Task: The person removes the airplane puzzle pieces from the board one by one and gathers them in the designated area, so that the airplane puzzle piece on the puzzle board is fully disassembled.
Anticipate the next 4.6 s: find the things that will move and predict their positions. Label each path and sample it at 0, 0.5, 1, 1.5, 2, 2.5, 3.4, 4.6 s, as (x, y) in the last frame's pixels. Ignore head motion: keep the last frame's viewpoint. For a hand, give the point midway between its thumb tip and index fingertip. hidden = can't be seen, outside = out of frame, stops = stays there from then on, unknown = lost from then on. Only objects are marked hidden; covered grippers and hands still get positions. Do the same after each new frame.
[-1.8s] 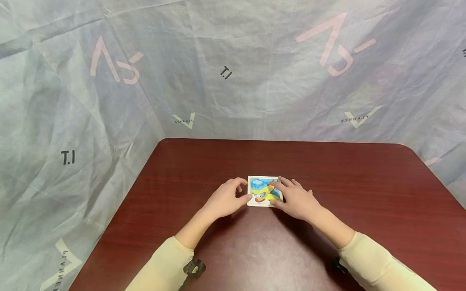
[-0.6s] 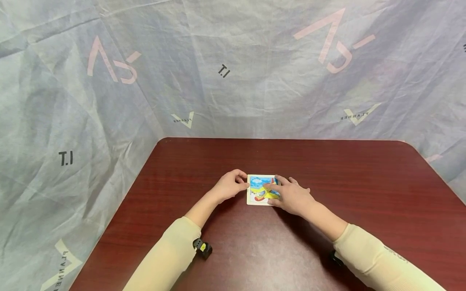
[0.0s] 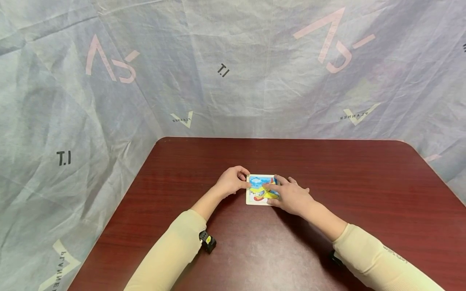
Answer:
blue corner puzzle piece with cloud: (254, 181) (254, 180) (254, 180) (255, 181) (255, 180) (253, 179) (251, 178) (232, 181)
left hand: (253, 180) (254, 181) (254, 181) (253, 181) (253, 180) (252, 178) (251, 176) (232, 177)

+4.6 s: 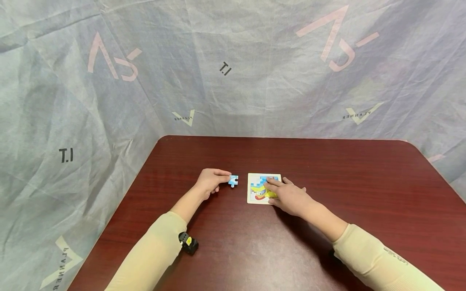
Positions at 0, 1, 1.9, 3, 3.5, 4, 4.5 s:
blue corner puzzle piece with cloud: (233, 180) (215, 180) (203, 180) (199, 182) stops
left hand: (234, 176) (216, 176) (203, 176) (198, 176) (208, 174) (228, 176) (242, 178)

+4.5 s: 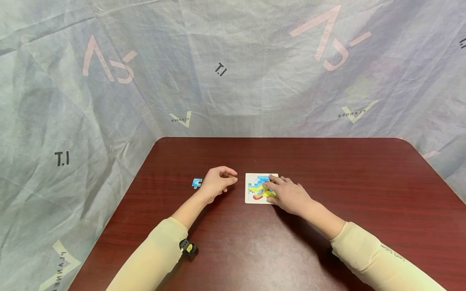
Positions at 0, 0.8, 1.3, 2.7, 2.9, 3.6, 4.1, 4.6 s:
left hand: (239, 178) (252, 180) (255, 180) (259, 181) stops

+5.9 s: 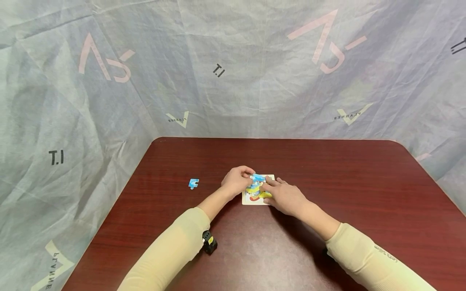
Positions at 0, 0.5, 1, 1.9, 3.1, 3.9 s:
blue edge puzzle piece with side tabs: (258, 178) (253, 176) (246, 178) (228, 178) (215, 179) (213, 179)
left hand: (256, 177) (252, 176) (245, 177) (227, 178) (214, 179) (211, 179)

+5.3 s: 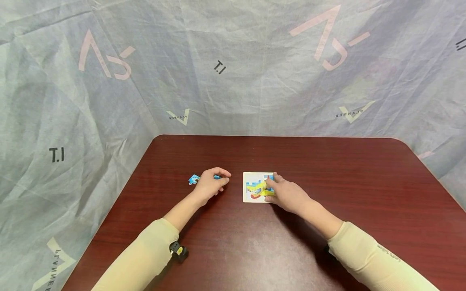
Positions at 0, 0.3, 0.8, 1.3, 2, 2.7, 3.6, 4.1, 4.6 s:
left hand: (232, 177) (241, 177) (251, 176) (257, 176) (261, 176) (266, 178) (268, 178) stops

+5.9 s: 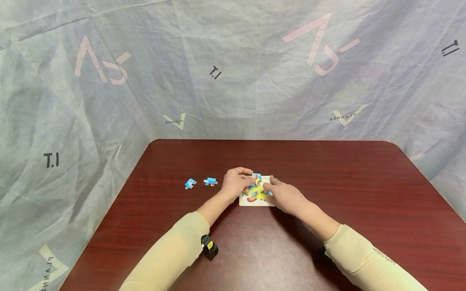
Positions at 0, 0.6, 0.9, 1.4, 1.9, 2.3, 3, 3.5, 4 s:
puzzle piece with red and yellow airplane tail: (257, 178) (247, 179) (242, 179) (235, 179) (230, 179) (229, 180) (229, 183) hidden hidden
left hand: (258, 176) (247, 177) (242, 177) (235, 177) (230, 178) (229, 179) (230, 179) (238, 183) (246, 185)

